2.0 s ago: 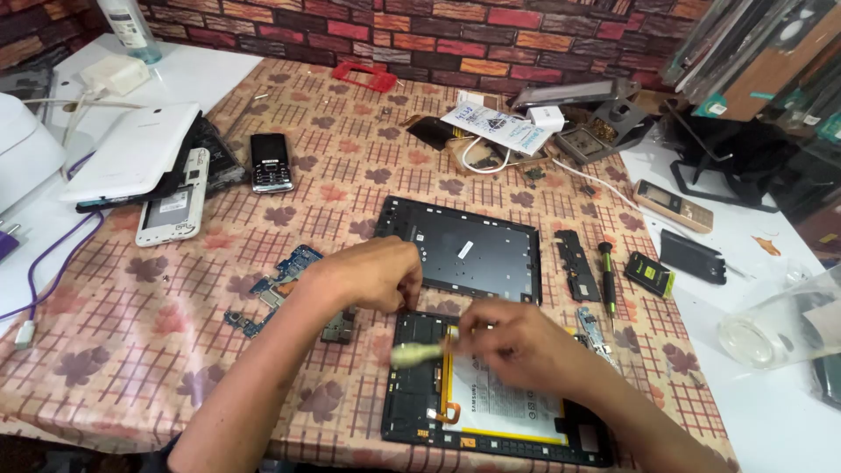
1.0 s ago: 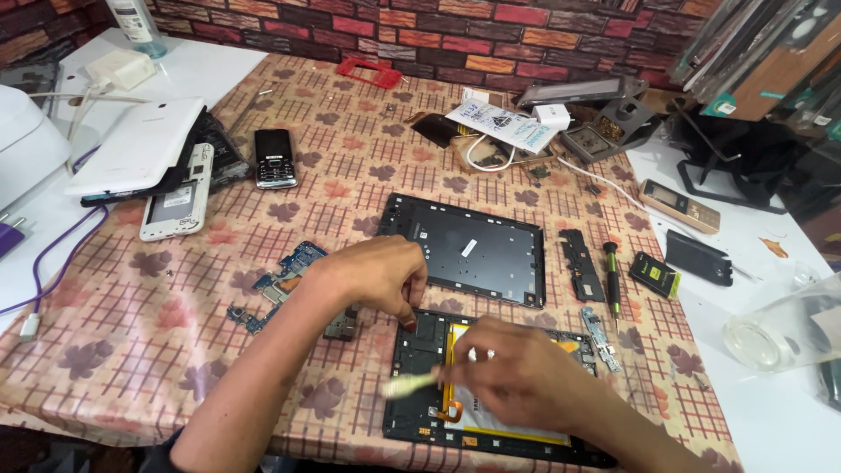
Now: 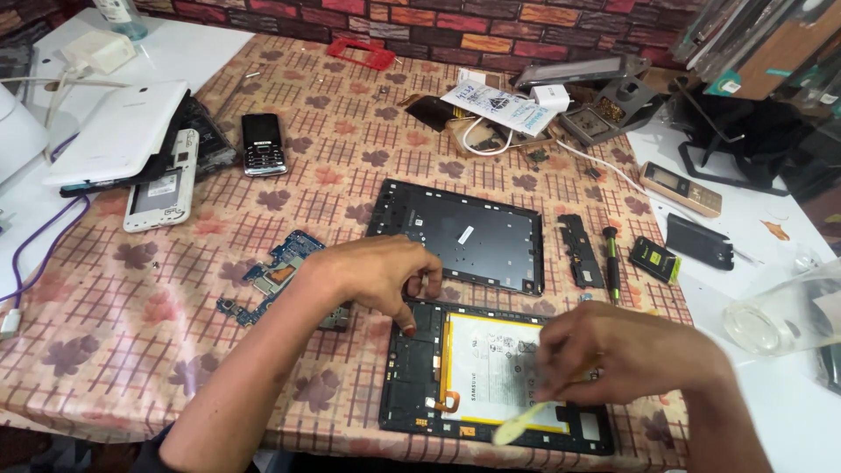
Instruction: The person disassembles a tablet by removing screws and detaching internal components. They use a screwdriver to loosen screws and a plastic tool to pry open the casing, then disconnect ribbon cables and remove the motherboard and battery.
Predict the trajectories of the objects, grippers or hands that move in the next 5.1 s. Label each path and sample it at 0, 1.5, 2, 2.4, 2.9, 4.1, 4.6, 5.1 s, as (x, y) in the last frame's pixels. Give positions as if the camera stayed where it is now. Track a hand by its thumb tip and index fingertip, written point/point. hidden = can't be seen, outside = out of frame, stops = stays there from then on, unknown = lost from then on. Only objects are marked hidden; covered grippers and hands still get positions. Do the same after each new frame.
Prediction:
yellow-orange toothbrush: (534, 411) (515, 308) (529, 309) (549, 314) (530, 319) (602, 323) (512, 315) (652, 330)
left hand: (405, 336)/(425, 293) (421, 307)/(415, 293) (416, 304)/(412, 292) (404, 303)/(401, 294) (406, 304)/(402, 295) (407, 304)/(406, 293) (404, 302)/(402, 293) (401, 298)/(400, 291)
right hand: (556, 410)/(540, 404) (520, 319)/(506, 309) (540, 318)/(530, 312) (566, 320)/(553, 303) (544, 326)/(523, 315) (604, 330)/(589, 314) (509, 320)/(498, 313) (644, 331)/(627, 315)

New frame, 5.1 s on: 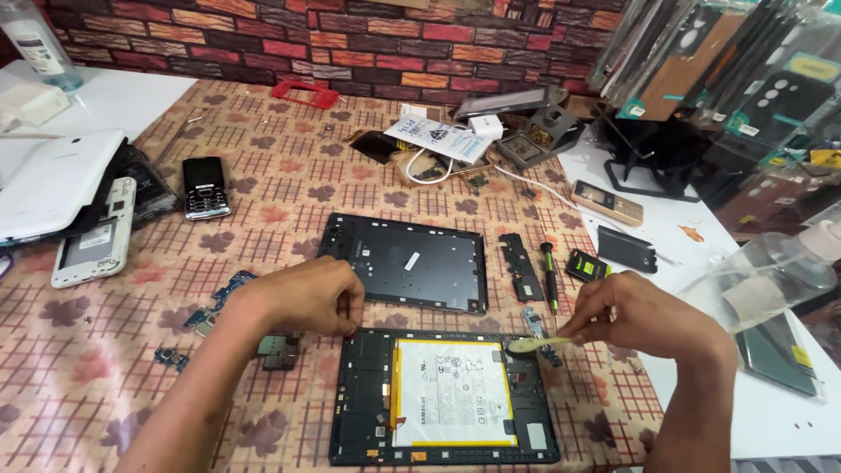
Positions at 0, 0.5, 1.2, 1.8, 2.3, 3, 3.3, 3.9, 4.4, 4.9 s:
yellow-orange toothbrush: (555, 340) (570, 343) (565, 279) (549, 282) stops
small metal module with ribbon cable: (279, 351) (279, 351) (279, 351) (275, 338) (363, 349) (410, 362) (400, 353) (456, 306) (472, 298) (488, 290)
left hand: (345, 332)/(344, 325) (337, 339)/(331, 328) (302, 329)/(302, 314) (309, 312)/(308, 301) (373, 313)/(385, 291) (408, 324)/(424, 309) (406, 313)/(419, 303) (415, 280)/(417, 270) (419, 282)/(421, 280) (372, 311)/(374, 311)
right hand: (576, 340)/(561, 327) (589, 340)/(572, 331) (561, 296)/(555, 273) (539, 349)/(540, 333) (541, 395)/(538, 376) (526, 317)/(530, 309) (540, 261)/(547, 259) (468, 304)/(452, 272) (485, 294)/(457, 282) (484, 290)/(476, 281)

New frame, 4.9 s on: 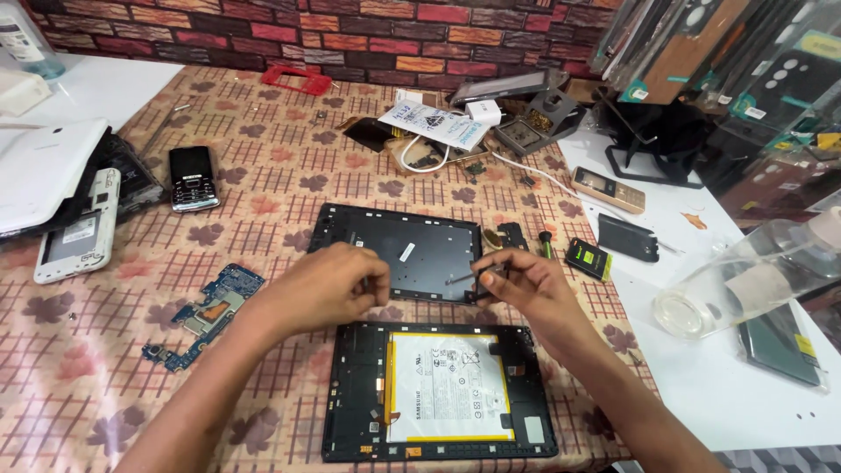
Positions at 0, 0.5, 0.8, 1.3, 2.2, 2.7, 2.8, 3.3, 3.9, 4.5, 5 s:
blue tablet motherboard: (208, 315) (215, 328) (234, 311) (341, 364) (329, 384) (327, 394) (330, 396) (331, 396) (318, 400) (317, 406) (322, 401)
small metal module with ribbon cable: (489, 280) (492, 282) (492, 285) (488, 291) (483, 292) (482, 298) (483, 303) (478, 309) (471, 319) stops
left hand: (370, 302)/(372, 302) (253, 320)/(236, 268) (274, 302)/(275, 274) (375, 349)/(386, 321) (372, 358)/(375, 323) (371, 337)/(372, 327) (375, 340)/(374, 327) (375, 344)/(371, 330) (374, 349)/(372, 329) (384, 357)/(378, 334) (341, 376)/(370, 323)
right hand: (486, 280)/(476, 271) (489, 273)/(482, 269) (488, 272)/(482, 271) (482, 278)/(476, 279) (475, 286)/(469, 283) (478, 293)/(471, 295) (481, 296)/(475, 301) (454, 341)/(450, 330) (404, 439)/(382, 415) (419, 432)/(396, 426) (424, 430)/(396, 425)

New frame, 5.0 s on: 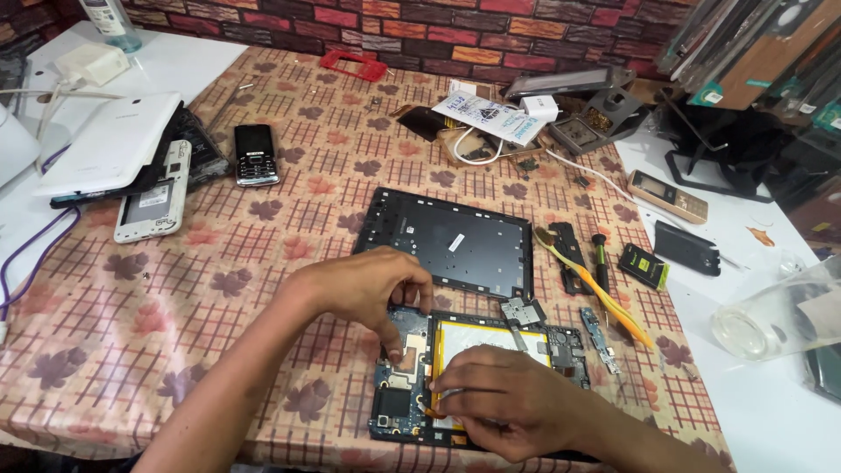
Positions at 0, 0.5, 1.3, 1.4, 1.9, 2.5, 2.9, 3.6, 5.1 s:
left hand: (387, 357)/(416, 308) (393, 353)/(406, 306) (392, 355)/(401, 307) (392, 355)/(401, 306) (393, 357)/(403, 306) (407, 352)/(403, 306) (413, 344)/(400, 306) (401, 349)/(400, 304) (402, 340)/(402, 307)
right hand: (468, 418)/(443, 409) (465, 417)/(440, 408) (454, 401)/(434, 379) (459, 397)/(432, 375) (478, 383)/(429, 370) (489, 378)/(426, 374) (480, 378)/(432, 373) (464, 379)/(433, 373) (446, 404)/(436, 387)

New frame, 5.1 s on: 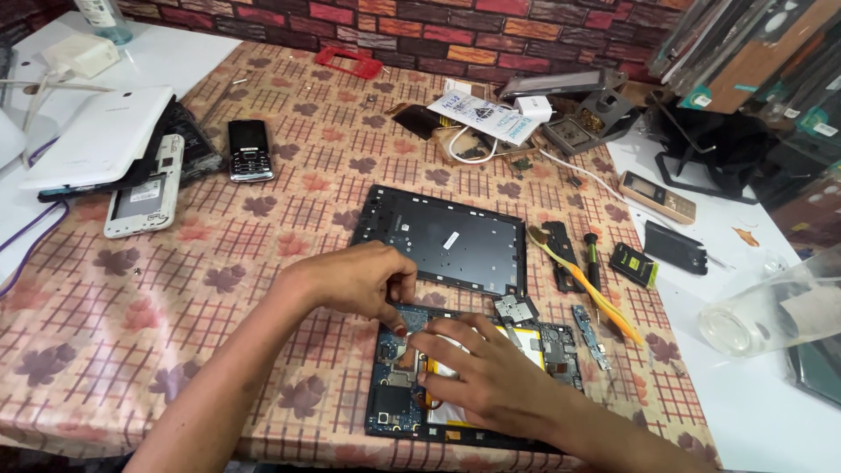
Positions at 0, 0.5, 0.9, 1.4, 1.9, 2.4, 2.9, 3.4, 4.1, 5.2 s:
small metal module with ribbon cable: (515, 309) (515, 309) (515, 309) (515, 309) (515, 309) (515, 309) (515, 309) (515, 309) (502, 302) (448, 362)
left hand: (397, 335)/(397, 302) (396, 331)/(397, 301) (398, 336)/(398, 302) (400, 336)/(399, 301) (399, 337)/(398, 303) (398, 337)/(399, 302) (398, 336)/(397, 302) (399, 334)/(398, 302) (432, 311)/(437, 296) (417, 349)/(439, 324)
right hand: (440, 398)/(431, 380) (441, 390)/(435, 386) (461, 386)/(439, 393) (473, 386)/(424, 401) (437, 426)/(427, 409) (444, 421)/(427, 416) (450, 438)/(422, 415) (443, 450)/(412, 414) (502, 326)/(486, 300) (465, 378)/(467, 380)

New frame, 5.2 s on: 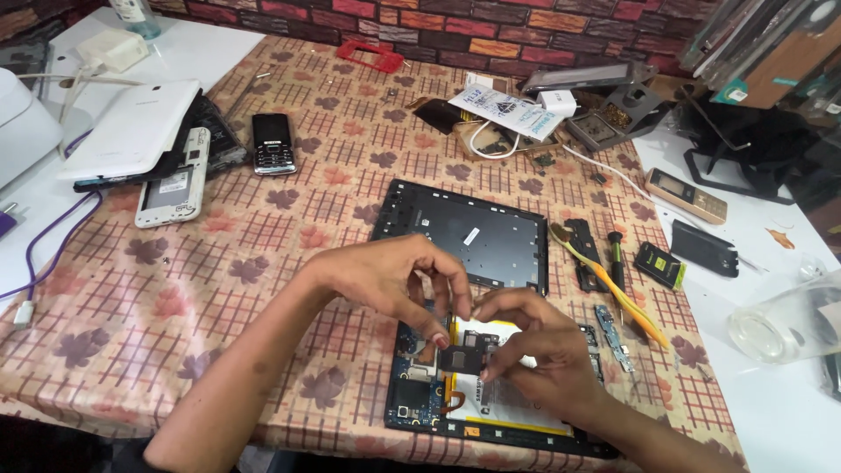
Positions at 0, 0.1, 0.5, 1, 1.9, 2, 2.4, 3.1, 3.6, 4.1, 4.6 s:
small metal module with ribbon cable: (468, 356) (468, 358) (459, 347) (476, 377) (424, 394) (424, 394) (423, 396) (420, 396) (418, 396) (431, 389) (433, 393)
left hand: (437, 341)/(459, 317) (435, 343)/(462, 317) (427, 350)/(453, 330) (417, 350)/(459, 328) (411, 365)/(428, 351) (410, 368)/(425, 352) (408, 365)/(422, 351) (430, 370)/(440, 352) (424, 372)/(428, 355) (412, 413)/(415, 365) (415, 413)/(419, 367)
right hand: (485, 373)/(487, 375) (488, 370)/(486, 371) (492, 366)/(471, 357) (494, 370)/(509, 367) (471, 401)/(443, 405) (472, 400)/(444, 405) (470, 403)/(450, 406) (479, 430)/(444, 412) (492, 384)/(458, 379) (640, 270)/(617, 263) (621, 276)/(620, 261)

